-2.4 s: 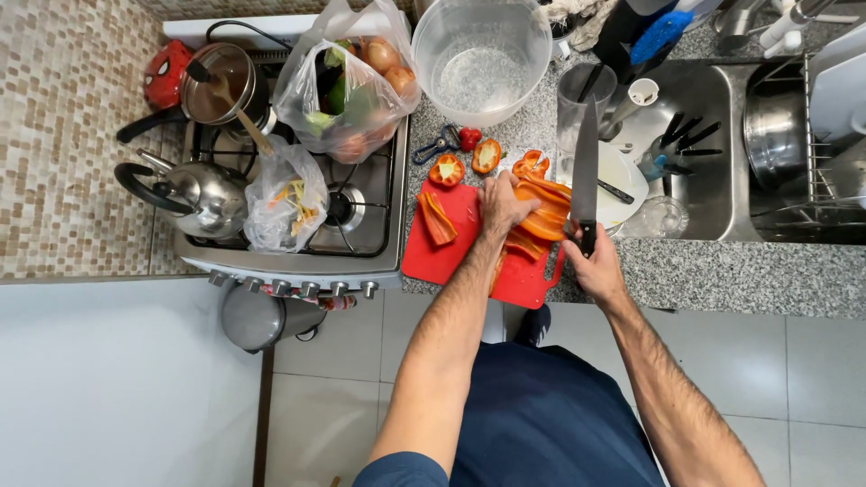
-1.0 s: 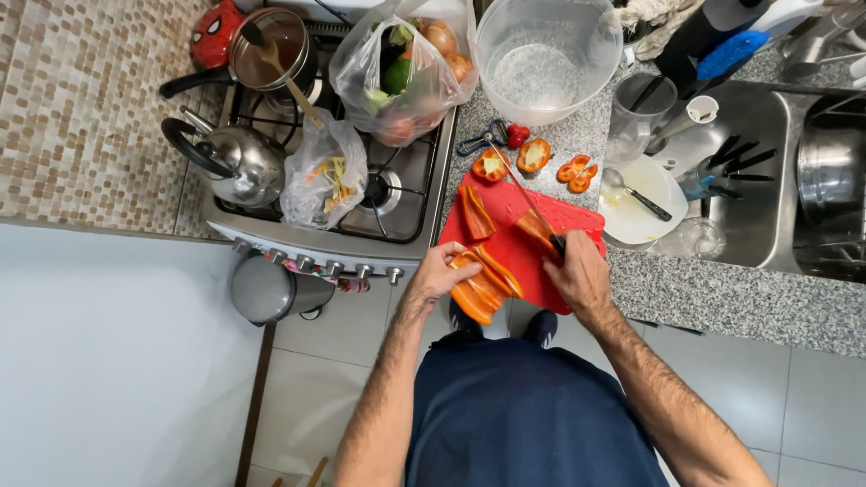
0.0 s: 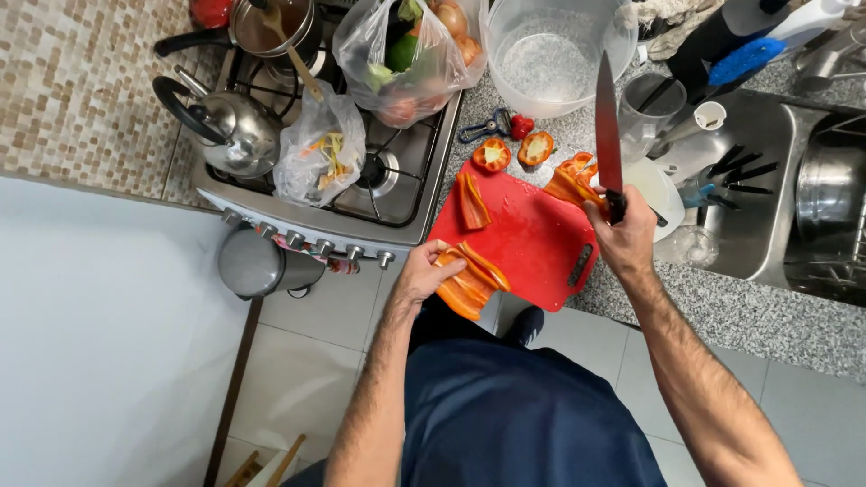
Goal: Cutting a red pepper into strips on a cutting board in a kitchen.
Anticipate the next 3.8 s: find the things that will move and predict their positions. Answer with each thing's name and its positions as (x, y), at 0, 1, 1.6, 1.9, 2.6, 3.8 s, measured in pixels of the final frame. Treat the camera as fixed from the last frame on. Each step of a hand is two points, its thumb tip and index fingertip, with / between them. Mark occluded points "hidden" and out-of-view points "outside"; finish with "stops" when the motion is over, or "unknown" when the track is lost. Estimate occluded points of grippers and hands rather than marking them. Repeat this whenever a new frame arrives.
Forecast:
large black-handled kitchen knife: (609, 142) (592, 274) (733, 278) (736, 263) (589, 285) (585, 282)
wide pepper slab: (467, 283) (495, 299) (524, 269) (536, 255) (530, 259) (526, 261)
left hand: (468, 264)/(457, 250) (493, 279)/(482, 270) (517, 253)/(514, 240) (542, 266)/(509, 220) (518, 269)/(497, 231) (517, 265)/(496, 239)
right hand: (586, 201)/(599, 191) (624, 304)/(629, 303) (748, 328)/(741, 324) (749, 326)/(730, 328) (619, 334)/(613, 335) (627, 334)/(623, 337)

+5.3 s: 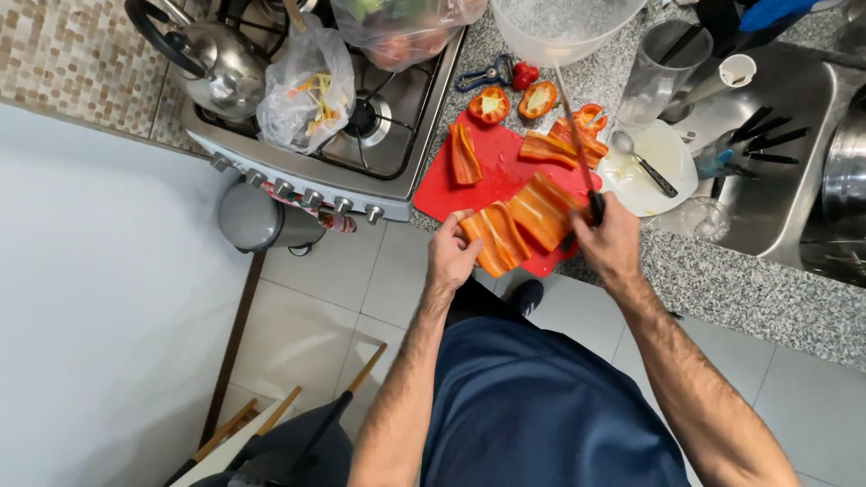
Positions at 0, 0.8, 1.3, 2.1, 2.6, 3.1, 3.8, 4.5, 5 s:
large black-handled kitchen knife: (580, 156) (545, 251) (545, 252) (534, 238) (589, 236) (586, 229) (578, 227) (595, 263) (579, 164)
wide pepper slab: (495, 239) (511, 214) (512, 214) (487, 214) (463, 196) (475, 203) stops
wide pepper slab: (545, 210) (562, 196) (562, 196) (562, 196) (562, 196) (564, 196) (561, 198) (559, 197) (549, 203)
left hand: (478, 242)/(471, 212) (499, 221)/(487, 195) (500, 220)/(487, 194) (483, 214)/(466, 192) (501, 212)/(481, 188) (564, 233)/(541, 167) (555, 235)/(537, 175) (550, 236)/(532, 175) (544, 235)/(536, 176)
right hand: (570, 215)/(590, 212) (560, 286)/(573, 300) (561, 287)/(576, 301) (551, 276)/(566, 282) (599, 286)/(610, 297) (592, 264)/(608, 277) (590, 263)/(606, 278) (614, 307)/(632, 326) (566, 217)/(584, 221)

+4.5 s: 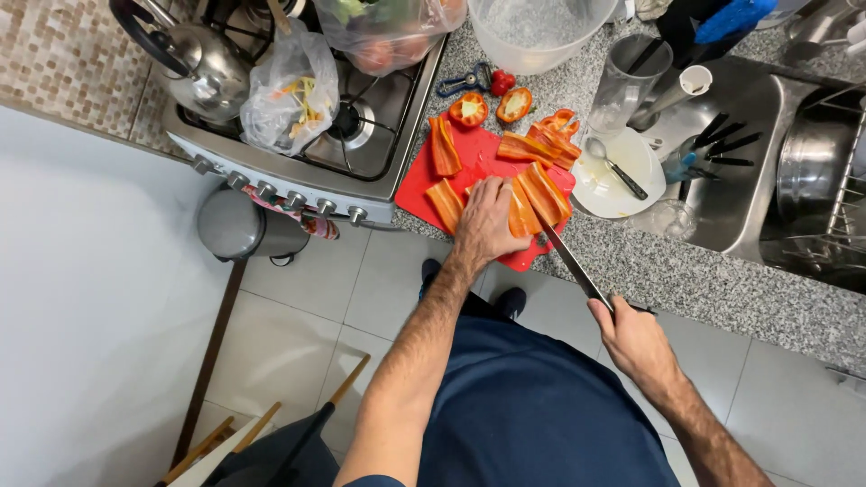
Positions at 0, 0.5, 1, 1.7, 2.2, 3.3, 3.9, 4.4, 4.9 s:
large black-handled kitchen knife: (571, 262) (551, 167) (587, 179) (599, 174) (579, 179) (630, 225) (685, 263) (678, 272) (678, 272)
wide pepper slab: (445, 206) (445, 206) (445, 206) (445, 206) (445, 206) (445, 206) (453, 204) (485, 209) (487, 204)
wide pepper slab: (536, 200) (526, 206) (510, 204) (542, 216) (540, 223) (545, 214) (536, 209) (536, 209) (528, 201)
left hand: (529, 239)/(510, 179) (522, 237)/(513, 180) (516, 221)/(511, 190) (550, 248)/(540, 167) (542, 253)/(548, 180) (537, 251)/(558, 192) (452, 219)/(438, 209) (488, 220)/(475, 213) (490, 210)/(474, 202)
right hand: (591, 305)/(609, 324) (543, 220)/(561, 224) (582, 230)/(597, 227) (560, 225)/(576, 226) (555, 228)/(565, 225) (631, 268)/(644, 274) (697, 303)/(732, 302) (581, 243)/(596, 235) (523, 219)/(550, 214)

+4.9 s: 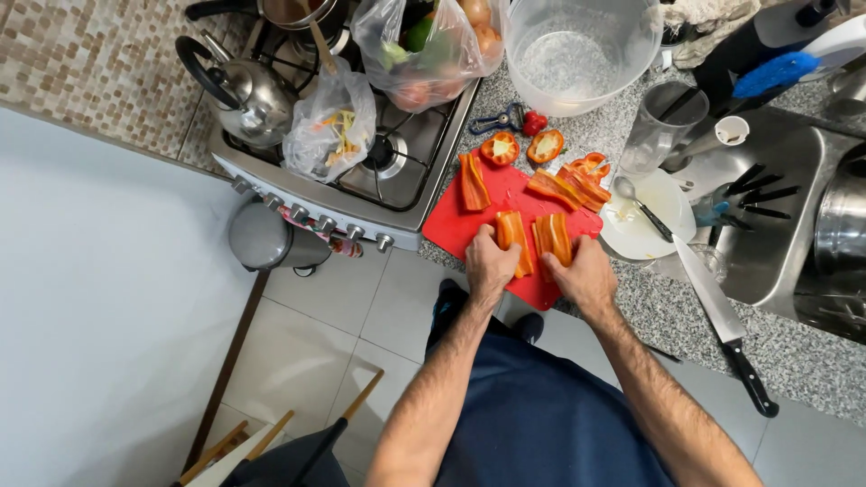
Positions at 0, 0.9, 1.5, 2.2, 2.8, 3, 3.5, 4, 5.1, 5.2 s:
wide pepper slab: (513, 241) (502, 211) (479, 181) (527, 201) stops
wide pepper slab: (552, 238) (514, 213) (489, 182) (538, 193) stops
round pepper top with pale core: (499, 149) (478, 134) (468, 116) (444, 115) (452, 223) (452, 203) (499, 223) stops
lobed pepper bottom end: (593, 166) (593, 166) (593, 166) (554, 163) (581, 148) (586, 155) (551, 250) (568, 258) (530, 272) (531, 269)
left hand: (515, 246)/(499, 236) (488, 150)/(471, 124) (470, 141)/(466, 97) (452, 143)/(446, 103) (452, 244)/(459, 201) (460, 233)/(460, 188) (546, 233)/(545, 223) (534, 246)/(531, 235) (527, 287)/(541, 267) (529, 288)/(540, 268)
right hand: (546, 256)/(573, 252) (486, 231)/(508, 219) (469, 191)/(494, 174) (554, 151)/(574, 146) (595, 126)/(601, 115) (606, 135)/(612, 122) (584, 240)/(589, 228) (595, 257)/(600, 247) (733, 377)/(756, 361) (743, 372)/(758, 365)

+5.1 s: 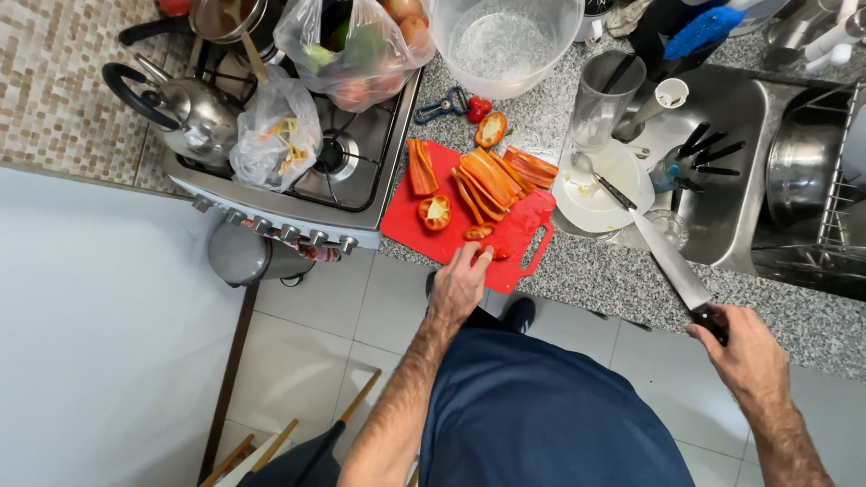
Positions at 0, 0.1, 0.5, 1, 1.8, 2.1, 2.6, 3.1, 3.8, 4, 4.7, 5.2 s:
large black-handled kitchen knife: (683, 280) (683, 279) (608, 274) (554, 280) (554, 287) (553, 285) (528, 273) (563, 284) (549, 280) (536, 274) (539, 275) (524, 266)
left hand: (479, 268)/(489, 248) (482, 270)/(489, 249) (496, 278)/(495, 266) (505, 270)/(492, 255) (499, 265)/(495, 262) (498, 266)/(495, 263) (499, 267)/(495, 264) (504, 263)/(496, 257) (498, 264)/(495, 260) (503, 264)/(496, 259) (488, 263)/(488, 264) (491, 262)/(491, 268)
right hand: (693, 331)/(715, 313) (702, 325)/(717, 316) (641, 318)/(643, 303) (572, 306)/(571, 296) (579, 313)/(577, 299) (579, 310)/(578, 299) (559, 300)/(564, 293) (598, 321)/(608, 320) (573, 311)/(586, 312) (565, 306)/(575, 305) (565, 309)/(577, 312) (556, 297)/(566, 297)

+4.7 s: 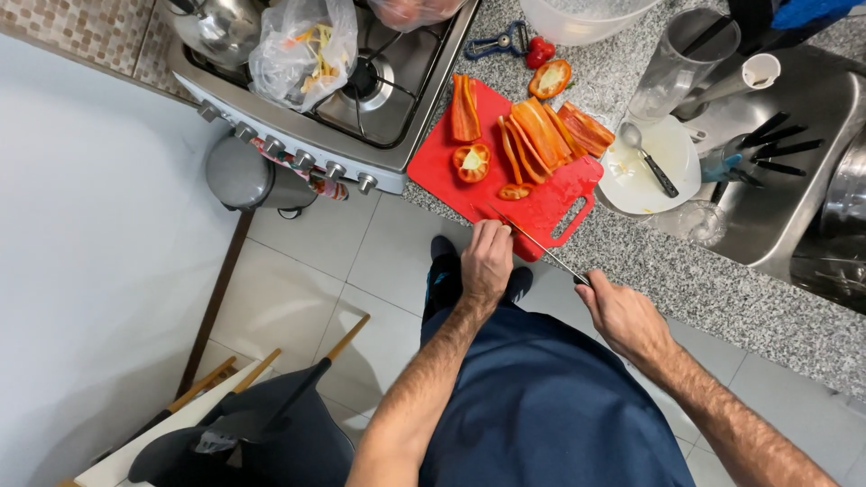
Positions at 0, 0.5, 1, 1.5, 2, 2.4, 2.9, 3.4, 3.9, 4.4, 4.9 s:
large black-handled kitchen knife: (549, 254) (537, 244) (541, 245) (531, 245) (590, 243) (625, 240) (623, 232) (612, 101) (631, 70) (610, 219) (626, 247)
lobed pepper bottom end: (506, 222) (508, 226) (504, 226) (502, 225) (557, 220) (596, 215) (594, 203) (575, 53) outside stops
thin pepper sliver: hidden (520, 212) (520, 212) (520, 212) (520, 212) (519, 205) (522, 196) outside hidden hidden hidden
left hand: (511, 229)/(510, 230) (514, 228)/(512, 234) (505, 224)/(506, 231) (505, 224)/(505, 232) (515, 225)/(510, 221) (514, 222)/(522, 207) (513, 210)/(519, 204) (581, 26)/(608, 1) (505, 14)/outside (500, 221)/(493, 210) (540, 50)/(546, 54)
right hand: (582, 291)/(592, 296) (574, 277)/(583, 279) (575, 278)/(587, 282) (567, 276)/(580, 277) (628, 284)/(642, 270) (656, 283)/(680, 279) (651, 278)/(677, 277) (628, 144)/(654, 137) (642, 128)/(674, 137) (601, 271)/(615, 274) (613, 297)/(629, 299)

